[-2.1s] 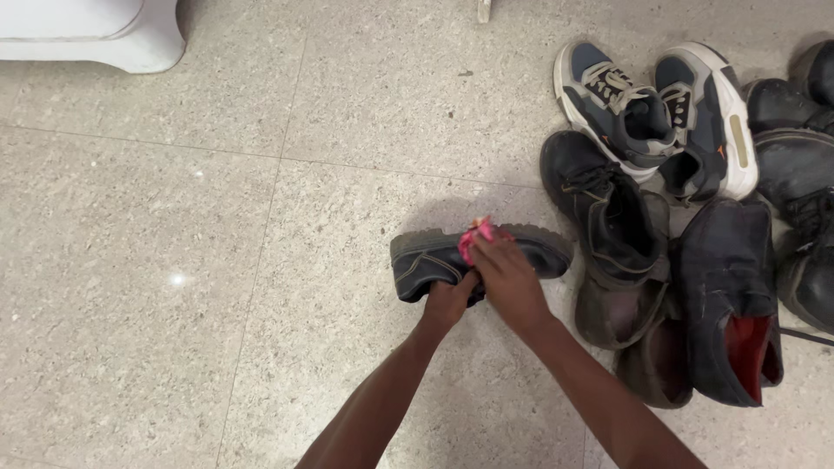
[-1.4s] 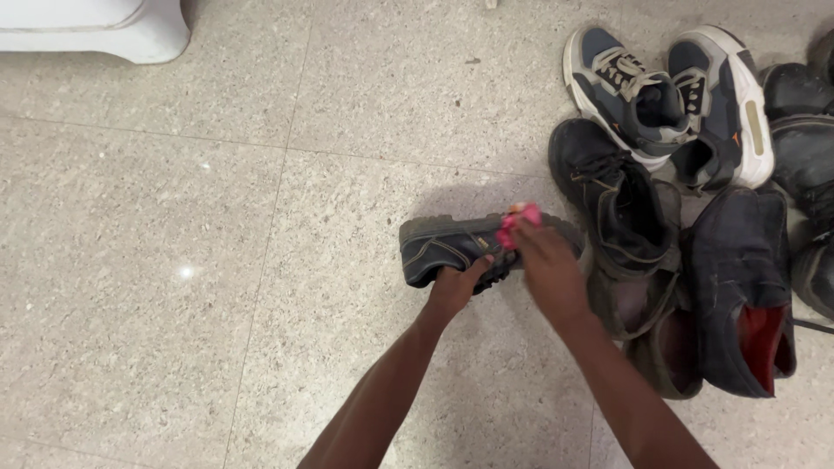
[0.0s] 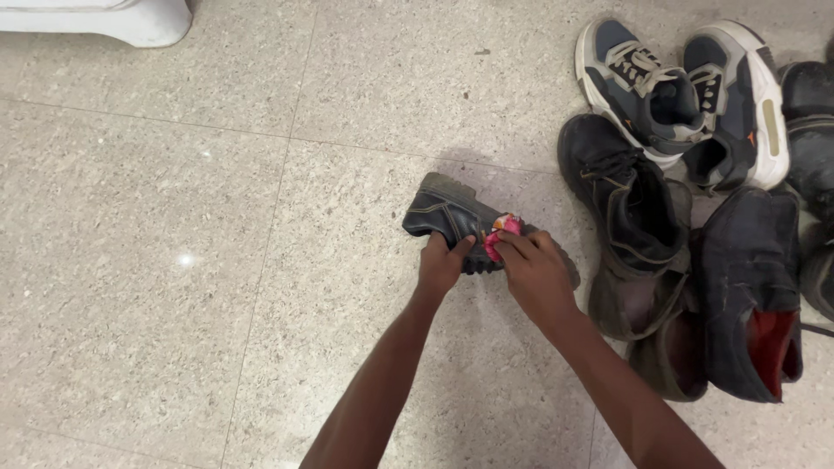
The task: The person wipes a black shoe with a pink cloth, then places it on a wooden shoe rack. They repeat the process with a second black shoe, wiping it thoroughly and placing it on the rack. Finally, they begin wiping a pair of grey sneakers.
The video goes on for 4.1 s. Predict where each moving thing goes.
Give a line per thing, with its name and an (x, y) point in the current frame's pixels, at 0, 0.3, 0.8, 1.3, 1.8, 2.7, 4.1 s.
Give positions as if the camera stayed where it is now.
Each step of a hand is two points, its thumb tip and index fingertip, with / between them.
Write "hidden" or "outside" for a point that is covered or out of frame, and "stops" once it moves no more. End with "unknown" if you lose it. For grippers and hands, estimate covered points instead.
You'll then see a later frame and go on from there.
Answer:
black lace-up shoe: (485, 234) (485, 231) (490, 227) (499, 224) (486, 239) (500, 229) (480, 183)
pink cloth: (502, 234) (495, 224) (510, 218) (585, 254) (524, 222) (555, 215) (519, 242)
left hand: (472, 238)/(458, 229) (473, 231)/(457, 229) (481, 225)/(460, 226) (489, 208)/(470, 219) (490, 232)/(466, 241) (487, 263)/(472, 257) (508, 266)/(494, 256)
right hand: (510, 258)/(497, 241) (506, 248)/(489, 229) (513, 243)/(501, 225) (589, 255)/(596, 246) (522, 265)/(515, 227) (552, 234)/(549, 215) (496, 277)/(524, 227)

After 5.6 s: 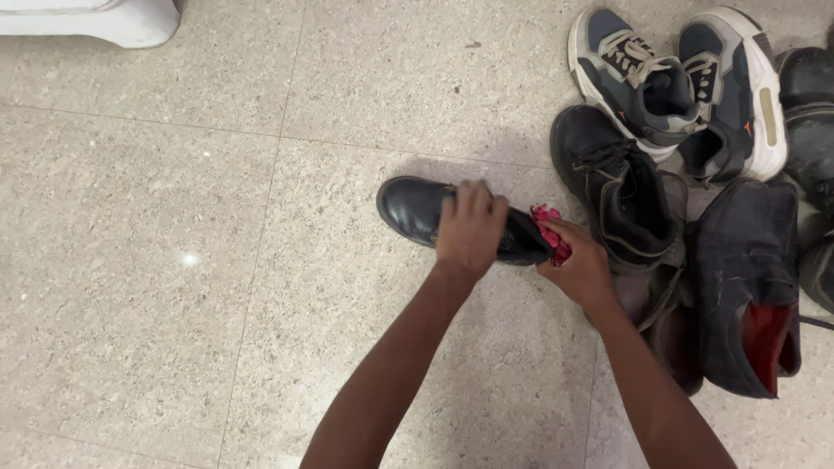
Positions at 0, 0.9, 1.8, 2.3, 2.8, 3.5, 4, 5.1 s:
black lace-up shoe: (467, 221) (471, 235) (468, 242) (459, 240) (458, 252) (471, 237) (473, 240) (482, 231)
pink cloth: (551, 233) (545, 243) (524, 253) (528, 235) (489, 269) (518, 236) (507, 247) (537, 201)
left hand: (486, 227)/(497, 191) (504, 252)/(509, 243) (506, 248)/(512, 246) (476, 239)/(473, 214) (483, 253)/(455, 237) (485, 243)/(452, 227) (479, 253)/(461, 229) (487, 233)/(471, 238)
right hand: (539, 261)/(544, 220) (549, 239)/(553, 230) (532, 256)/(534, 250) (532, 235)/(539, 223) (492, 291)/(488, 275) (518, 277)/(515, 249) (512, 284)/(510, 254) (529, 252)/(534, 210)

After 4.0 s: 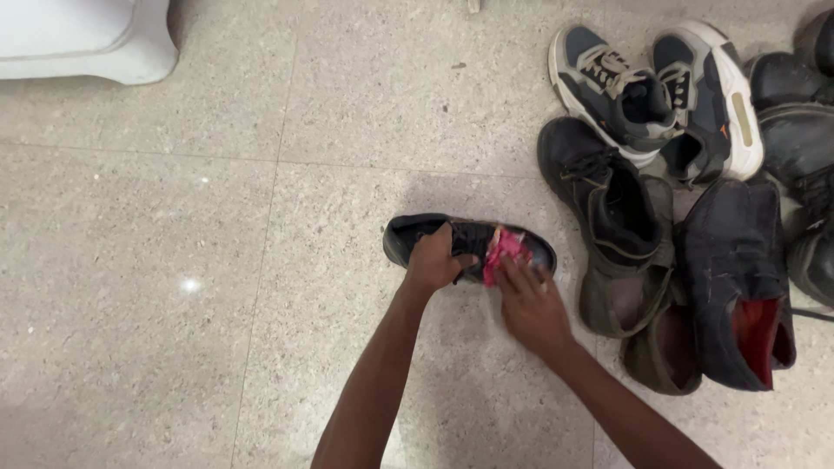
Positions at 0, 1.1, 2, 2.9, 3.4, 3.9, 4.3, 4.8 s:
black lace-up shoe: (469, 249) (478, 240) (475, 243) (478, 230) (484, 227) (501, 222) (502, 220) (496, 204)
pink cloth: (503, 254) (530, 208) (527, 197) (518, 197) (526, 226) (545, 236) (531, 276) (526, 238)
left hand: (476, 261)/(457, 238) (483, 241)/(467, 247) (490, 266)/(481, 252) (490, 251)/(480, 227) (509, 248)/(471, 247) (527, 282)/(510, 266) (513, 274)/(510, 257) (510, 244)/(503, 218)
right hand: (510, 290)/(506, 261) (524, 258)/(527, 216) (530, 241)/(520, 202) (519, 241)/(517, 196) (535, 246)/(531, 222) (543, 248)/(543, 228) (532, 276)/(527, 272) (521, 271)/(524, 241)

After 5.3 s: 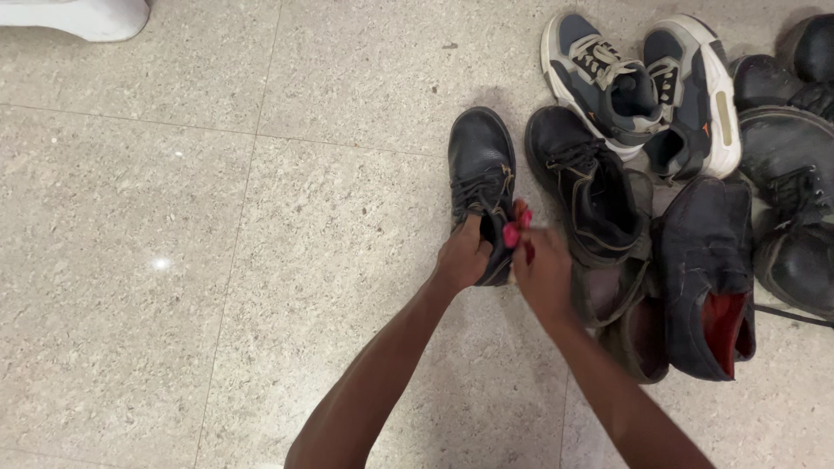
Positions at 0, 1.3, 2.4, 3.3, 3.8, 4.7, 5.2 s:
black lace-up shoe: (482, 193) (494, 209) (474, 203) (451, 224) (461, 235) (464, 274) (476, 276)
pink cloth: (517, 228) hidden (545, 247) (518, 251) (527, 228) (488, 233) (503, 228)
left hand: (485, 243)/(478, 211) (462, 228)/(471, 200) (496, 261)/(491, 253) (496, 245)/(498, 238) (500, 241)/(505, 223) (470, 229)/(466, 225) (487, 233)/(479, 231)
right hand: (519, 245)/(521, 234) (470, 239)/(475, 250) (538, 268)/(546, 243) (515, 258)/(520, 252) (519, 255)/(527, 228) (485, 258)/(484, 241) (504, 248)/(501, 238)

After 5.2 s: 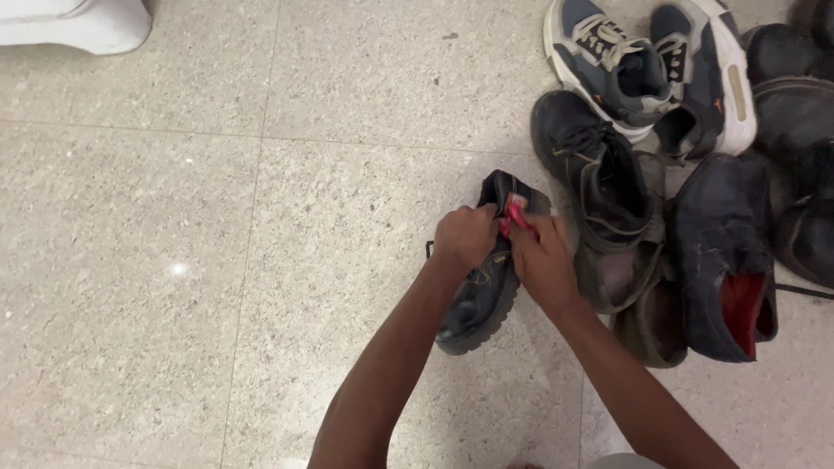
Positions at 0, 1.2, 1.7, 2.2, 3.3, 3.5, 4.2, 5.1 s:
black lace-up shoe: (487, 264) (481, 266) (470, 259) (453, 211) (460, 210) (466, 151) outside outside
pink cloth: (513, 215) (527, 222) (526, 230) (521, 230) (570, 166) stops
left hand: (498, 220)/(490, 219) (497, 226)/(487, 202) (498, 232)/(497, 212) (479, 271)/(476, 249) (439, 231)/(425, 179) (446, 162)/(426, 92) unknown
right hand: (515, 235)/(512, 224) (524, 235)/(529, 228) (527, 242)/(530, 232) (508, 234)/(521, 211) (484, 245)/(496, 199) (508, 177)/(522, 130) unknown

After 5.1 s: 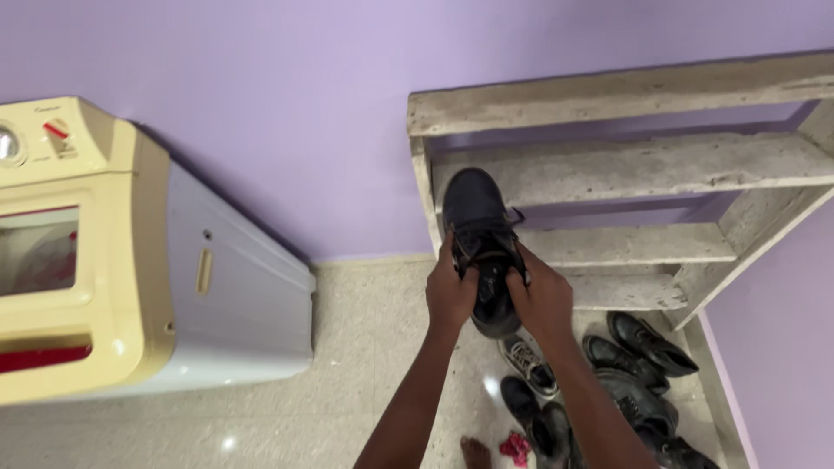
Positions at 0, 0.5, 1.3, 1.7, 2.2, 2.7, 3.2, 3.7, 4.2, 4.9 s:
black lace-up shoe: (483, 248) (477, 222) (476, 187) (486, 180) (489, 170) (485, 169) (485, 169) hidden hidden hidden
left hand: (472, 270)/(448, 233) (471, 236)/(452, 208) (501, 285)/(495, 256) (501, 286)/(495, 254) (504, 302)/(504, 269) (525, 382)/(531, 343) outside/(554, 445) outside outside outside
right hand: (512, 272)/(517, 242) (506, 227)/(513, 210) (509, 286)/(516, 254) (507, 280)/(517, 248) (515, 296)/(517, 263) (541, 382)/(546, 347) outside/(571, 455) outside outside outside

